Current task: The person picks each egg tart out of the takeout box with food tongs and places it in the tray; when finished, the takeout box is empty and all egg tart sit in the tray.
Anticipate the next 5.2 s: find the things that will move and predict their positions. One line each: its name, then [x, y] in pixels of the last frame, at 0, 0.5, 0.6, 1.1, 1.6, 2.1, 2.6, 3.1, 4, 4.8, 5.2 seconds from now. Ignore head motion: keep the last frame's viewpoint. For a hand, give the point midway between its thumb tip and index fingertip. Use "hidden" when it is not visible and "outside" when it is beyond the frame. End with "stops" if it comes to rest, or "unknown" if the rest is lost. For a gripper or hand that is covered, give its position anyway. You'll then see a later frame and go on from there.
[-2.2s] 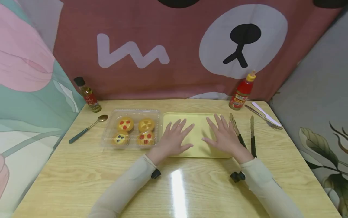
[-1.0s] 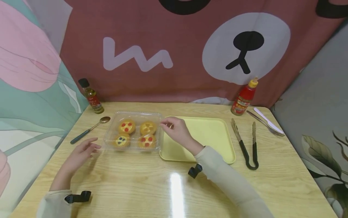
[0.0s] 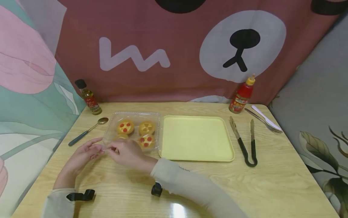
clear plastic takeout box with hinged lid: [133, 131] [132, 131] [132, 131] [132, 130] [133, 130] [132, 130] [133, 130] [132, 130] [132, 127] [131, 125] [131, 121]
right hand: [109, 150] [100, 151] [100, 150] [101, 151] [103, 152] [101, 147] [119, 149] [131, 148] [131, 128] [155, 110] [158, 99]

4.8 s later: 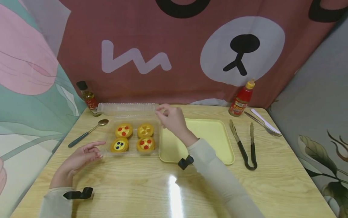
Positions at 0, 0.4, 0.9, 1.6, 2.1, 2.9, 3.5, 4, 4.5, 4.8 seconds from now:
clear plastic takeout box with hinged lid: [132, 127] [132, 123] [132, 120] [133, 127] stops
metal tongs with black handles: [245, 145] [245, 145] [245, 145] [245, 145] [245, 145] [245, 145] [245, 145] [245, 144] [246, 134] [235, 124]
right hand: [156, 112] [159, 101] [161, 112] [161, 119] [163, 119] [230, 121] [251, 140] [247, 144] [248, 132] [236, 121]

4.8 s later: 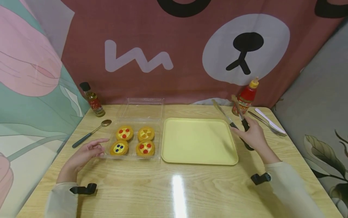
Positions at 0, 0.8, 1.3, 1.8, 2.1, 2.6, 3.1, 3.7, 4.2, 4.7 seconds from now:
metal tongs with black handles: [239, 124] [178, 125] [160, 136] [149, 136] [143, 133] [137, 134] [139, 135] [151, 128] [188, 117] [208, 125]
egg tart with blueberries: [120, 148] [120, 148] [120, 148] [120, 148] [120, 148] [120, 148] [120, 148] [123, 138] [158, 119] [183, 125]
right hand: [239, 121] [178, 124] [159, 136] [150, 136] [145, 133] [139, 134] [141, 135] [150, 129] [187, 117] [209, 126]

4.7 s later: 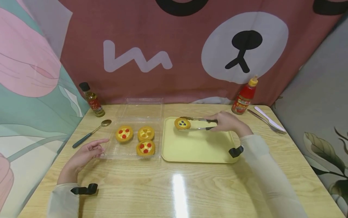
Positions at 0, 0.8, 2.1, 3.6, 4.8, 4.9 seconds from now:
metal tongs with black handles: [208, 124] [209, 129] [189, 122] [146, 133] [156, 132] [159, 131]
egg tart with red berries: [125, 134] [125, 134] [125, 134] [123, 134] [130, 129] [134, 127]
right hand: [208, 125] [211, 130] [191, 121] [145, 135] [155, 133] [158, 131]

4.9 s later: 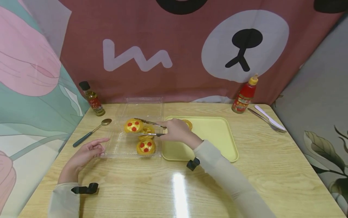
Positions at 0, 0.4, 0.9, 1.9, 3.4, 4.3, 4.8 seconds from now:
metal tongs with black handles: [159, 130] [184, 125] [219, 128] [232, 137] [214, 127] [175, 130] [166, 124]
egg tart with red berries: [134, 126] [158, 119] [192, 118] [208, 127] stops
right hand: [158, 130] [183, 127] [218, 128] [234, 137] [215, 127] [178, 129] [169, 122]

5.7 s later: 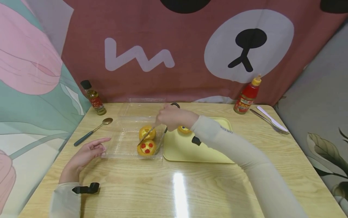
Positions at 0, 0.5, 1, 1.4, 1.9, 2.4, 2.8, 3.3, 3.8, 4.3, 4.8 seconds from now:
metal tongs with black handles: [162, 127] [163, 127] [164, 126] [168, 123] [188, 121] [210, 129] [217, 132] [212, 133] [210, 134] [209, 134] [200, 128]
egg tart with red berries: [147, 148] [147, 149] [146, 147] [146, 144] [162, 136] [184, 141] [191, 144] [187, 145] stops
right hand: [163, 125] [164, 126] [165, 126] [168, 123] [189, 121] [211, 128] [217, 132] [213, 133] [212, 135] [212, 134] [203, 128]

